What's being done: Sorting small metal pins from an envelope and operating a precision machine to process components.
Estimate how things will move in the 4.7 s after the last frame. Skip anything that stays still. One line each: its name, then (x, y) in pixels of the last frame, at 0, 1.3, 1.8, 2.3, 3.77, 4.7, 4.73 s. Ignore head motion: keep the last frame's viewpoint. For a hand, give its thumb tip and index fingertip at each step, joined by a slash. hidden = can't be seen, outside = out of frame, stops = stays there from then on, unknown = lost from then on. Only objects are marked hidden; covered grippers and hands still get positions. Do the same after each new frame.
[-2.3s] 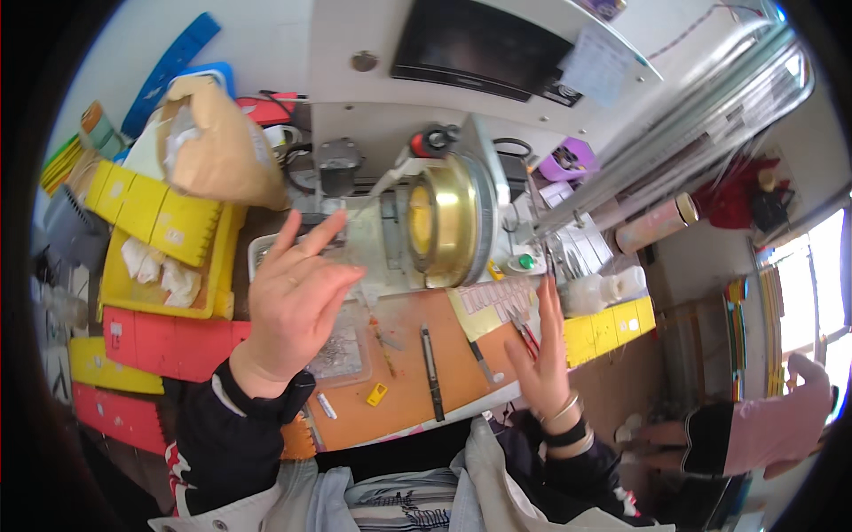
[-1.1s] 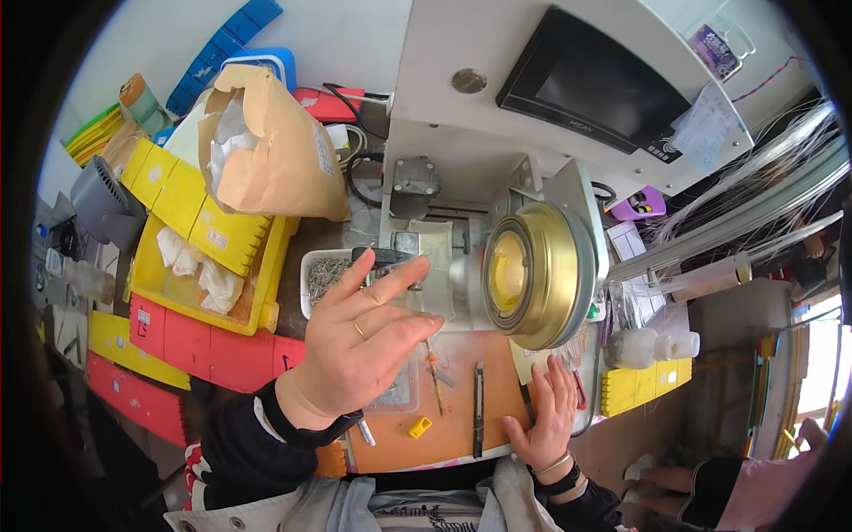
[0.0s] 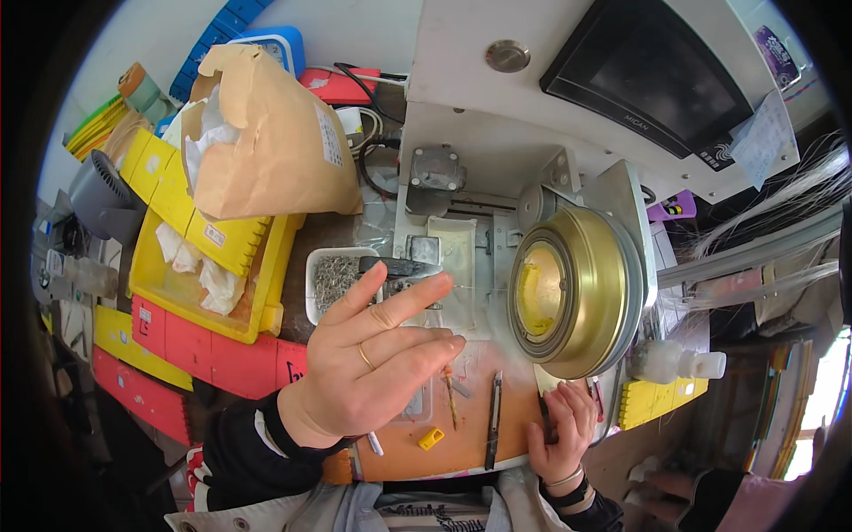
slim black utility knife: (494, 420) (494, 420) (494, 420) (494, 420) (495, 393) (640, 447) (640, 449)
right hand: (533, 423)/(549, 398) (535, 424)/(546, 403) (541, 425)/(548, 404) (540, 424)/(548, 403) (492, 419)/(499, 390) (664, 467)/(643, 449) (665, 470)/(643, 452)

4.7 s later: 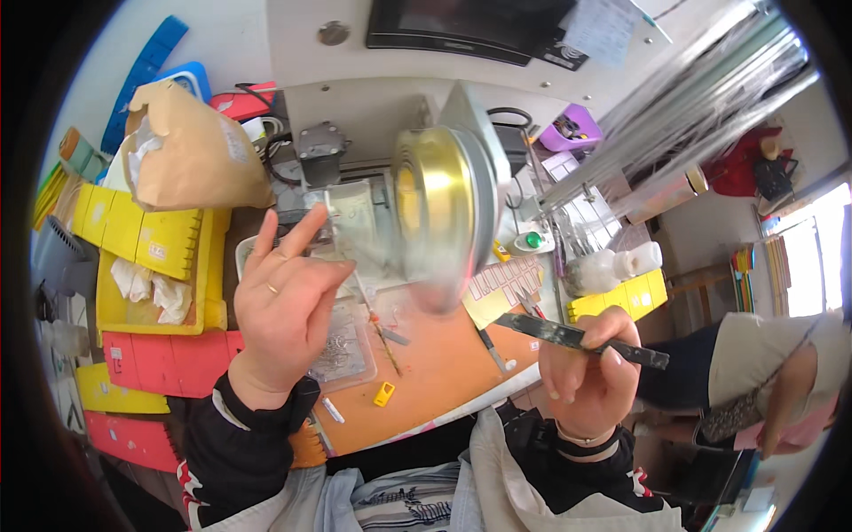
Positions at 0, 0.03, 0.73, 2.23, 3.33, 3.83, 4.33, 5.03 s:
slim black utility knife: (582, 340) (580, 342) (595, 320) (431, 231) (467, 337) stops
red-handled thread snips: (534, 309) (534, 309) (534, 309) hidden (550, 308) (545, 310) (376, 348) (353, 275)
left hand: (325, 271)/(338, 272) (325, 272)/(338, 272) (342, 278)/(355, 274) (357, 320)/(363, 290) unknown
right hand: (614, 352)/(582, 338) (616, 355)/(582, 341) (643, 356)/(622, 290) (406, 234)/(404, 213) (542, 321)/(544, 302) (550, 314)/(553, 306) (388, 370)/(373, 353) (381, 248)/(342, 308)

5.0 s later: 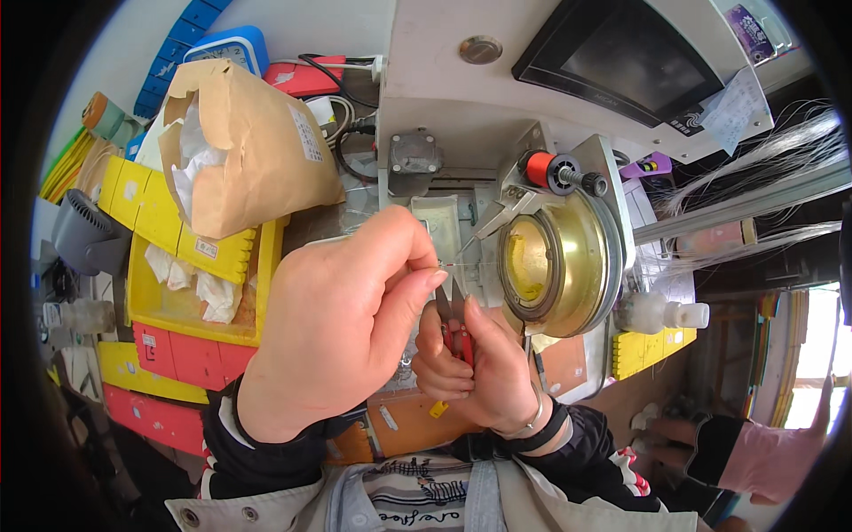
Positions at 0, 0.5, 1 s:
red-handled thread snips: (455, 326) (463, 318) (439, 308)
left hand: (419, 270)/(409, 273) (435, 279)/(423, 284) (405, 295)/(396, 298)
right hand: (477, 290)/(432, 349) (480, 283)/(447, 339) (450, 278)/(437, 329)

